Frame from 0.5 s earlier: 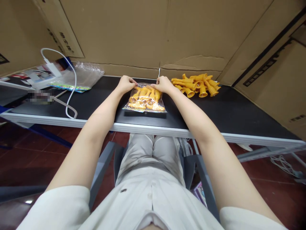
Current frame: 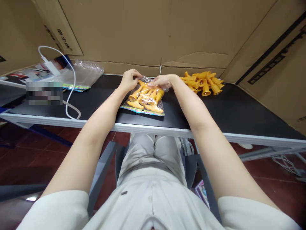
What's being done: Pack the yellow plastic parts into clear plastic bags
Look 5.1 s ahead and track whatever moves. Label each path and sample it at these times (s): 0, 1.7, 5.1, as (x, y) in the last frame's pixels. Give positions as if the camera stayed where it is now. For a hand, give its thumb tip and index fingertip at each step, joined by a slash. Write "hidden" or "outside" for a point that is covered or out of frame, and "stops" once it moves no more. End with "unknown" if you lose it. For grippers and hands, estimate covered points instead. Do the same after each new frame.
clear bag full of yellow parts: (145, 98) hidden (218, 88)
left hand: (137, 80)/(142, 78) (132, 85)/(135, 79) (95, 74)/(94, 70)

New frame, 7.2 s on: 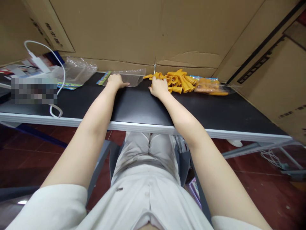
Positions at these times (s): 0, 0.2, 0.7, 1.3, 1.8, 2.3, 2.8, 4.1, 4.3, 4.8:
clear bag with colorful header: (124, 79) (124, 79) (122, 79) (119, 80) (116, 79) (115, 79) (130, 76) (135, 78) (140, 85) (138, 85)
yellow plastic horn part: hidden hidden (152, 70) (143, 87) (143, 87) (143, 86) (146, 79) (138, 79) (140, 85) (134, 85)
left hand: (129, 84)/(119, 79) (127, 84)/(118, 80) (123, 86)/(119, 82) (122, 83)/(121, 79) (129, 85)/(128, 84) (131, 87)/(130, 84) (136, 76)/(137, 74) (125, 63)/(126, 68) (124, 63)/(128, 71) (128, 68)/(130, 73)
right hand: (146, 84)/(151, 78) (149, 84)/(151, 82) (152, 70)/(154, 74) (147, 90)/(145, 87) (149, 89)/(148, 89) (146, 88)/(147, 87) (146, 82)/(146, 78) (142, 88)/(141, 82) (144, 91)/(144, 87) (140, 92)/(139, 81)

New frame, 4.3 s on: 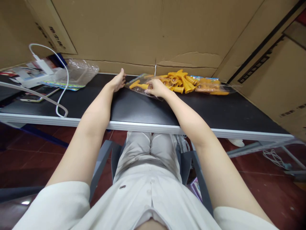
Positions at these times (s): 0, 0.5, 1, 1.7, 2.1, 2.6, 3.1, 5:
clear bag with colorful header: (141, 86) (139, 85) (137, 86) (132, 84) (131, 84) (134, 87) (136, 87) (133, 88)
yellow plastic horn part: (141, 86) (135, 86) (130, 87) (124, 86) (124, 86) (130, 88) (134, 90) (127, 91)
yellow plastic horn part: hidden hidden hidden (159, 85) (153, 81) (142, 88) (140, 81) (132, 82)
left hand: (125, 65)/(129, 72) (129, 69)/(131, 74) (128, 81)/(126, 77) (122, 85)/(118, 78) (123, 85)/(120, 79) (130, 85)/(129, 83) (137, 86)/(136, 85) (124, 85)/(125, 82)
right hand: (145, 91)/(144, 87) (141, 92)/(139, 82) (148, 85)/(142, 82) (155, 86)/(160, 84) (150, 81)/(153, 79) (145, 93)/(144, 90) (148, 87)/(143, 83) (137, 88)/(136, 88)

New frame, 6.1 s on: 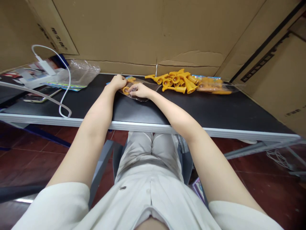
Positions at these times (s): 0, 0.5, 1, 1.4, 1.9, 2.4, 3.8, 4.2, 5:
yellow plastic horn part: (153, 78) (153, 78) (152, 77) (155, 71) (148, 65) hidden (147, 82) (148, 82) (145, 86)
right hand: (130, 95)/(128, 94) (149, 74)/(145, 76) (153, 82)/(155, 78) (157, 72)/(155, 65) (144, 69)/(146, 64) unknown

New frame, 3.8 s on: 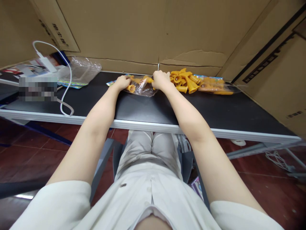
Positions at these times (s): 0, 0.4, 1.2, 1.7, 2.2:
left hand: (130, 81)/(131, 79) (130, 82)/(131, 79) (128, 80)/(127, 74) (129, 79)/(131, 81) (131, 78)/(131, 83)
right hand: (152, 83)/(153, 79) (151, 83)/(154, 79) (151, 88)/(149, 85) (152, 87)/(152, 83) (153, 88)/(151, 83)

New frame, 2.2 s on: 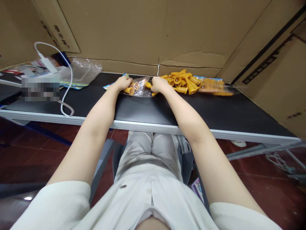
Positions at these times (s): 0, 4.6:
left hand: (131, 79)/(131, 84) (126, 80)/(125, 78)
right hand: (153, 89)/(151, 84) (163, 85)/(155, 78)

